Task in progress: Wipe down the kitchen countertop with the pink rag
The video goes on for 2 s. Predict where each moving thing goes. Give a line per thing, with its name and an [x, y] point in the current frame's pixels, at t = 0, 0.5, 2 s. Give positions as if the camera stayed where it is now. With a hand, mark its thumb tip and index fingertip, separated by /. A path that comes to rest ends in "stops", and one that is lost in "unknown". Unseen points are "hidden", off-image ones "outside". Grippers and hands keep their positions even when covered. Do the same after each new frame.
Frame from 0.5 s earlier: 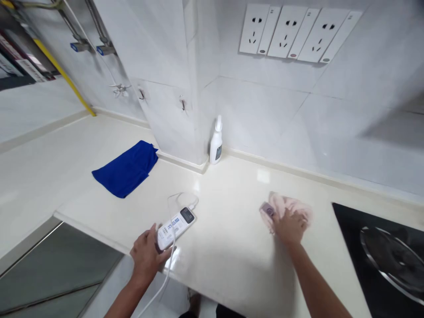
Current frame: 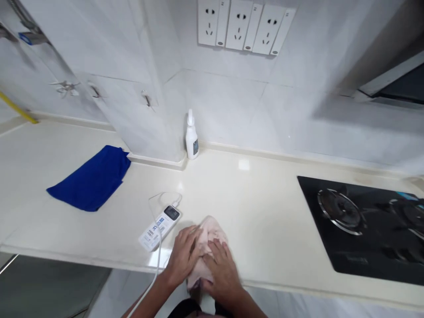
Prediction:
pink rag: [207, 249] [310, 274] [256, 239]
left hand: [197, 245]/[199, 231] [210, 233]/[211, 220] [234, 238]/[236, 223]
right hand: [201, 281]/[203, 256] [301, 284]/[306, 273] [274, 251]/[272, 240]

